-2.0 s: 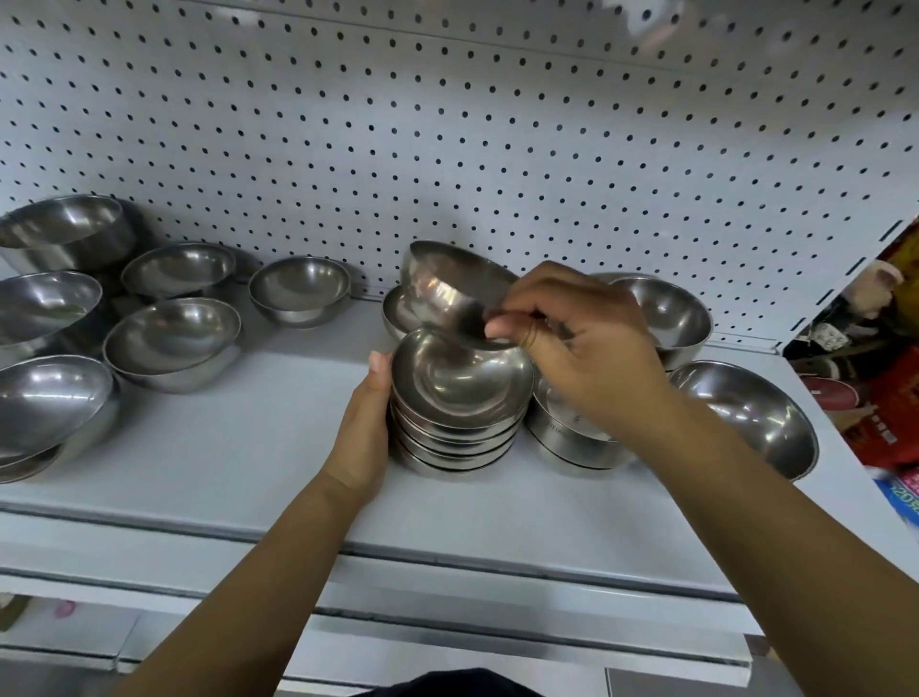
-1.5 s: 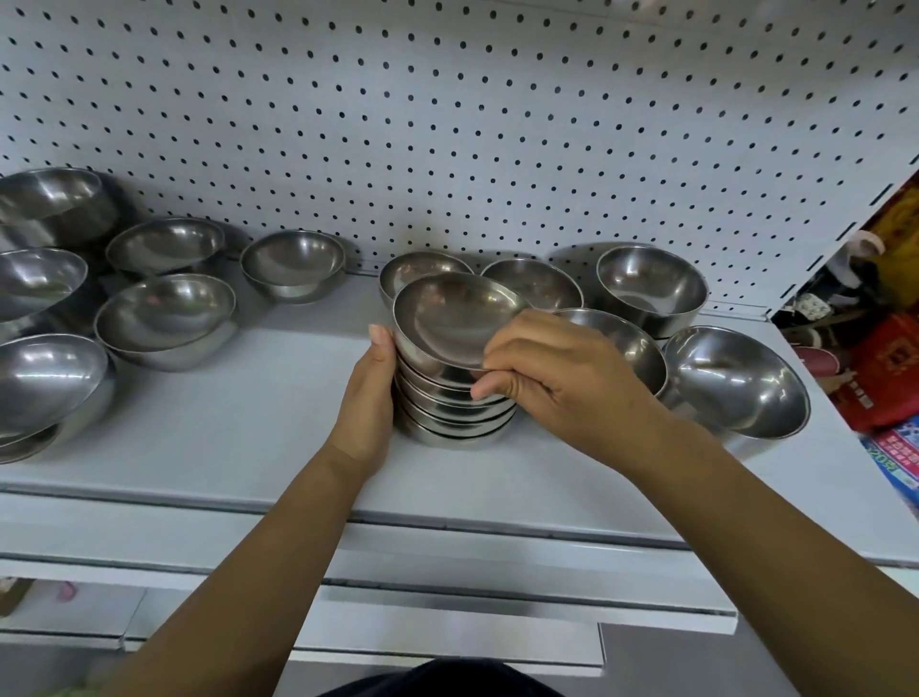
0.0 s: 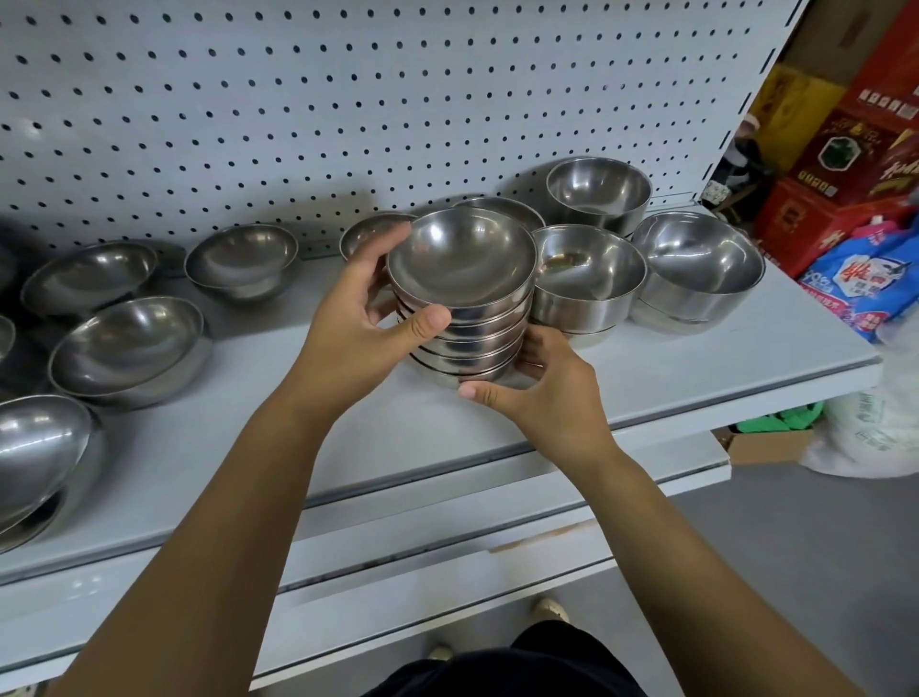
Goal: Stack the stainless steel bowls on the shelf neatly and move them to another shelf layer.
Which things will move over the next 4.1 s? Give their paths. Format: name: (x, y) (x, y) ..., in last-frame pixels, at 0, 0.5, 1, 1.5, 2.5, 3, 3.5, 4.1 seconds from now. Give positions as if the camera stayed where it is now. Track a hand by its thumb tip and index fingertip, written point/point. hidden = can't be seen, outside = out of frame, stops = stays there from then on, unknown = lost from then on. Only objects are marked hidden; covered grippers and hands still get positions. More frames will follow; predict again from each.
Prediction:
small shallow steel bowl: (462, 263) (458, 261) (477, 263) (702, 315) outside outside outside outside
stack of small shallow steel bowls: (464, 342) (459, 344) (493, 362) (902, 507) outside outside outside outside
left hand: (447, 315)/(415, 235) (442, 312)/(408, 234) (468, 324)/(420, 228) (734, 412)/(637, 269) outside outside outside outside
right hand: (458, 389)/(510, 325) (433, 393)/(500, 319) (461, 404)/(519, 324) (666, 487)/(719, 386) outside outside outside outside

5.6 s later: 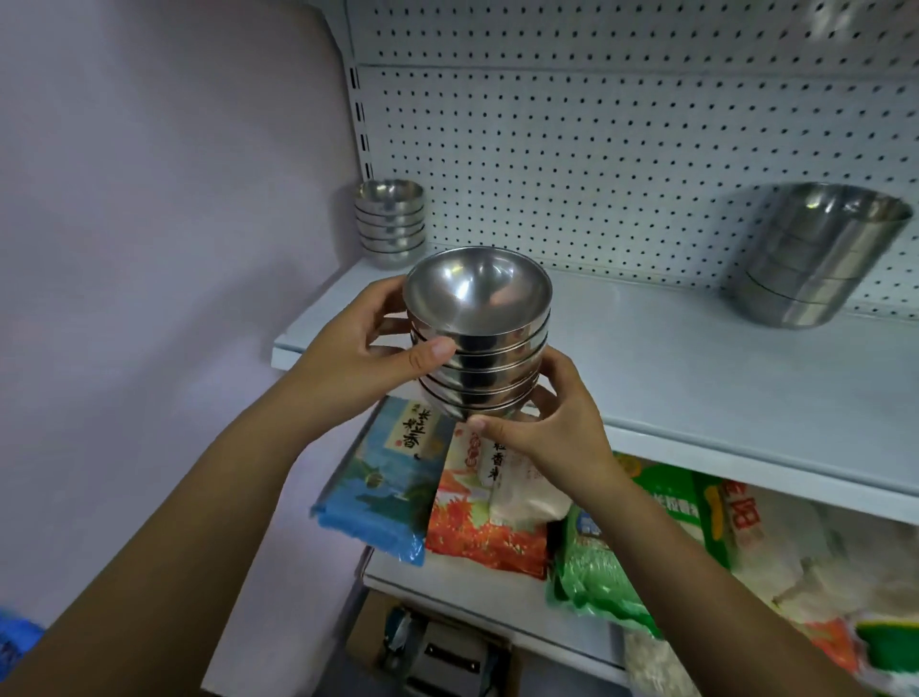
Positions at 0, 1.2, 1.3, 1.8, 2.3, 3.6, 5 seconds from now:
small shallow steel bowl: (478, 295) (450, 233) (456, 226) (470, 209) (471, 203) hidden hidden
stack of small shallow steel bowls: (481, 377) (434, 263) (439, 257) (454, 239) (458, 234) (429, 304) hidden
left hand: (446, 339)/(429, 272) (424, 255)/(418, 215) (421, 247)/(418, 210) (424, 254)/(430, 203) (431, 249)/(432, 203) outside unknown
right hand: (471, 424)/(516, 348) (435, 308)/(478, 278) (439, 302)/(478, 276) (443, 277)/(482, 264) (448, 271)/(490, 252) (284, 623)/(268, 550) unknown

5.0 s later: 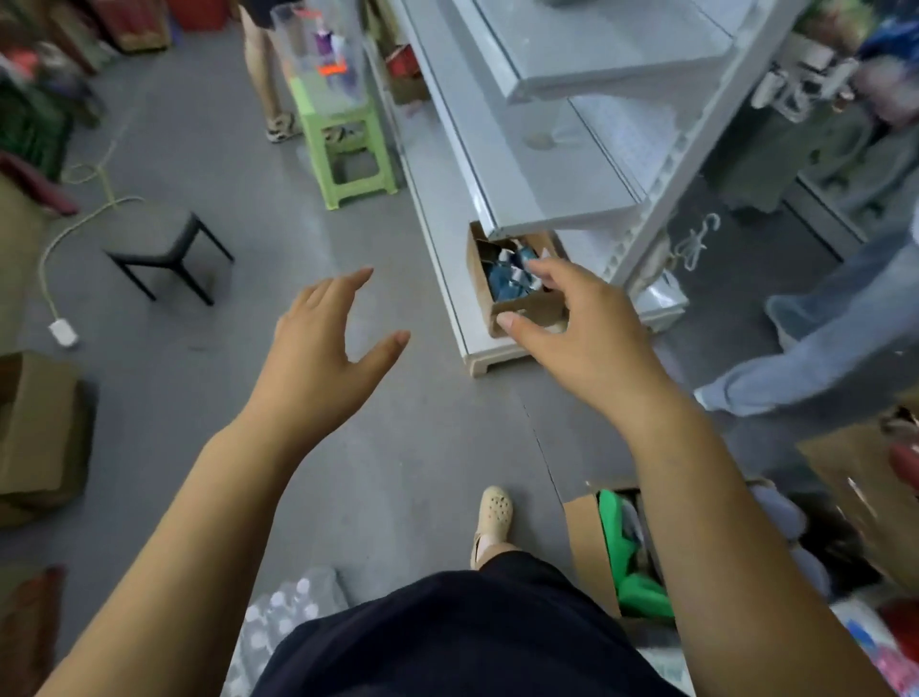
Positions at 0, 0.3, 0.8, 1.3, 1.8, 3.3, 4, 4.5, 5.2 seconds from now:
left hand: (401, 319)/(364, 257) (369, 191)/(327, 146) (278, 86)/(248, 39) outside outside outside outside outside outside
right hand: (501, 300)/(518, 249) (450, 147)/(458, 106) (349, 47)/(365, 10) outside outside outside outside outside outside

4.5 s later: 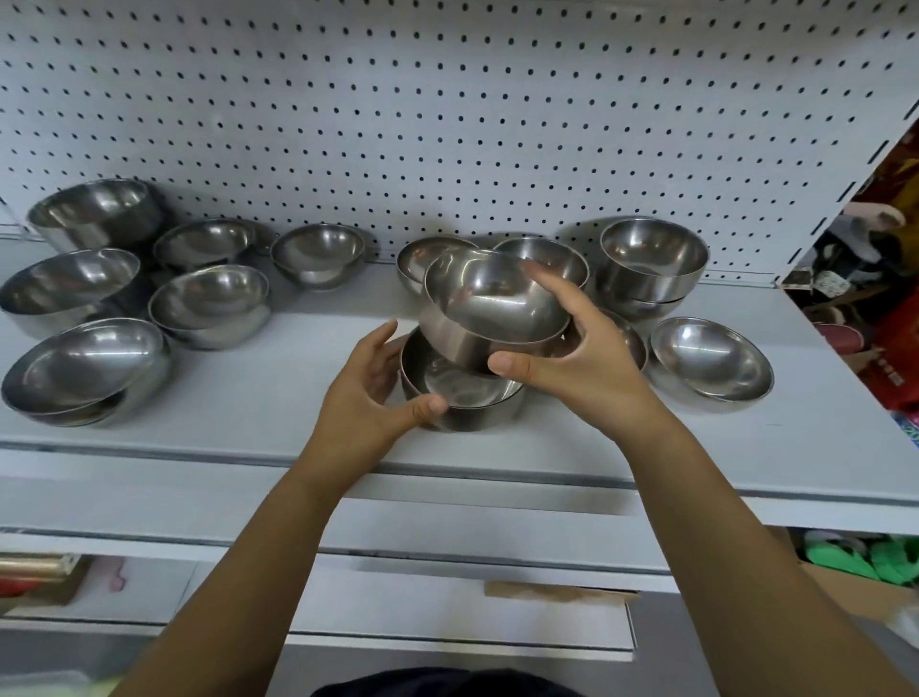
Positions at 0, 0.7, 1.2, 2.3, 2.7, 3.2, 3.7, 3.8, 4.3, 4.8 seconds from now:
deep straight-sided steel bowl: (492, 309) (467, 341) (470, 342) (448, 330) (447, 329) (452, 334) (455, 361) stops
deep steel bowl with a yellowish mark inside: (544, 260) (544, 260) (544, 260) (529, 270) (530, 259) (463, 236) (442, 293) stops
left hand: (455, 410)/(403, 328) (434, 392)/(410, 342) (509, 405)/(429, 320) (494, 374)/(406, 315) (495, 375)/(404, 318) (495, 369)/(414, 303) (471, 359)/(407, 315) (467, 356)/(398, 310) stops
right hand: (495, 371)/(519, 273) (473, 406)/(491, 297) (572, 305)/(590, 271) (527, 288)/(552, 301) (551, 242)/(559, 260) (515, 247)/(525, 257) (497, 320)/(501, 324) (496, 322)/(498, 325) (500, 317)/(495, 307) (594, 288)/(608, 250)

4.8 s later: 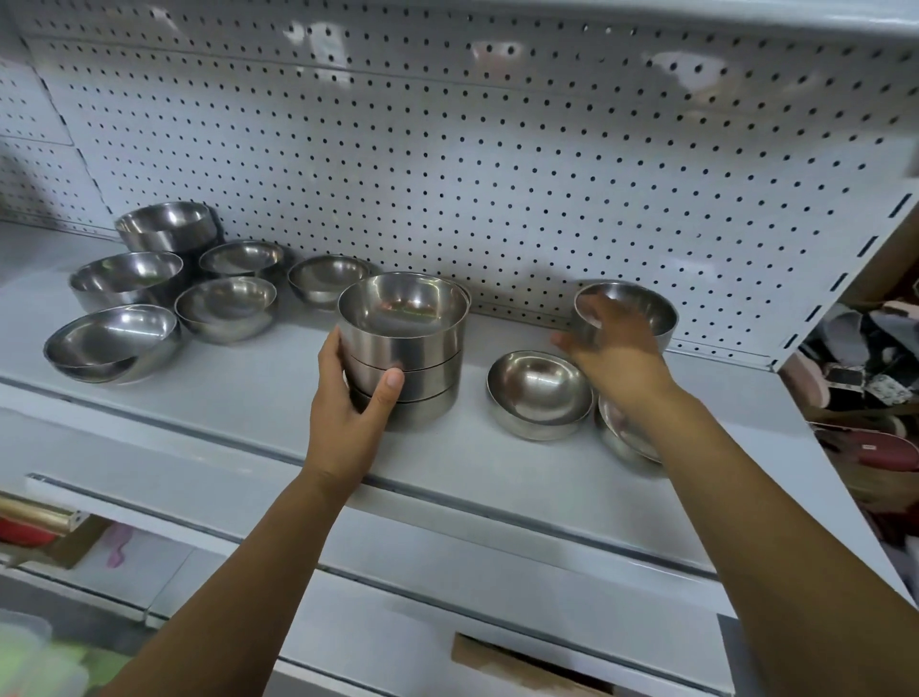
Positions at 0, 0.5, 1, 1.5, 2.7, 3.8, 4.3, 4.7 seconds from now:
deep straight-sided steel bowl: (406, 404) (403, 409) (405, 409) (397, 410) (591, 692) hidden hidden hidden
deep straight-sided steel bowl: (405, 377) (402, 378) (403, 381) (401, 381) (626, 665) hidden hidden hidden
deep steel bowl with a yellowish mark inside: (404, 320) (403, 320) (403, 321) (405, 320) (709, 584) hidden hidden hidden
left hand: (397, 368)/(356, 323) (396, 371)/(357, 324) (382, 338)/(349, 300) (375, 323)/(367, 280) (651, 569)/(693, 456) unknown
right hand: (550, 336)/(574, 305) (568, 330)/(590, 322) (428, 391)/(465, 311) (382, 422)/(460, 299) outside/(883, 666) unknown

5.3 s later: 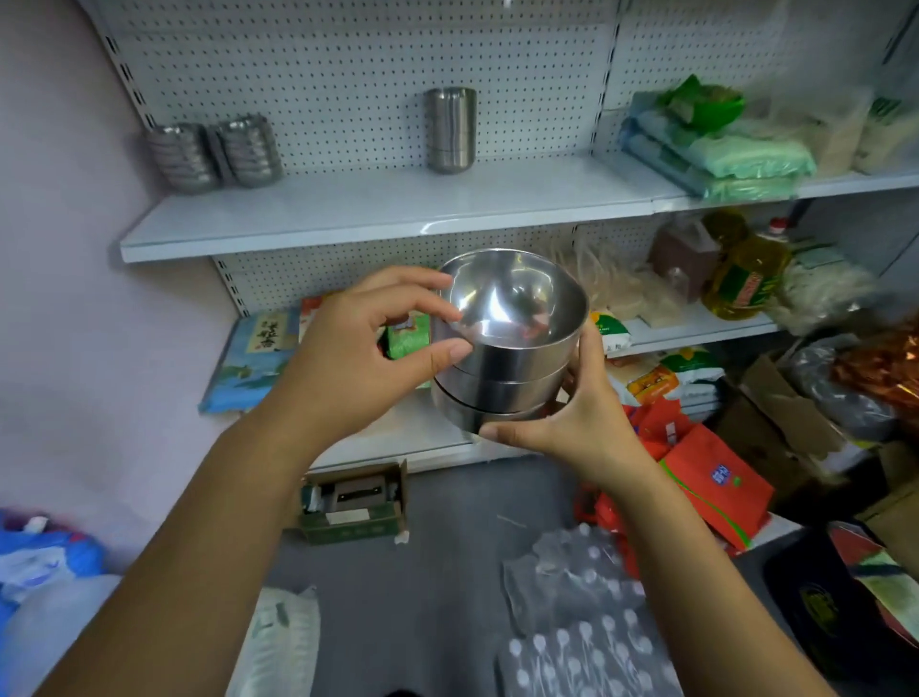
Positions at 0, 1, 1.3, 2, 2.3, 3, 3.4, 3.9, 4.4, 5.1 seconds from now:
deep straight-sided steel bowl: (495, 414) (484, 172) (501, 161) (520, 155) (513, 151) (508, 156) (506, 139) hidden hidden hidden
deep straight-sided steel bowl: (501, 388) (490, 160) (505, 151) (521, 146) (513, 141) (508, 144) (507, 128) hidden hidden hidden
deep steel bowl with a yellowish mark inside: (510, 313) (502, 122) (514, 119) (523, 123) (514, 118) (508, 118) (507, 107) hidden hidden hidden
left hand: (460, 343)/(459, 318) (477, 136)/(483, 129) (498, 134)/(502, 130) (506, 128)/(513, 126) (494, 126)/(504, 121) (486, 143)/(487, 134) (444, 172)/(431, 165) (356, 252)/(328, 253) (259, 387)/(220, 404) outside
right hand: (487, 430)/(549, 305) (477, 189)/(532, 130) (492, 176)/(539, 130) (510, 165)/(540, 129) (502, 159)/(529, 129) (504, 169)/(523, 151) (484, 169)/(496, 154) (372, 230)/(355, 209) (286, 346)/(257, 338) outside

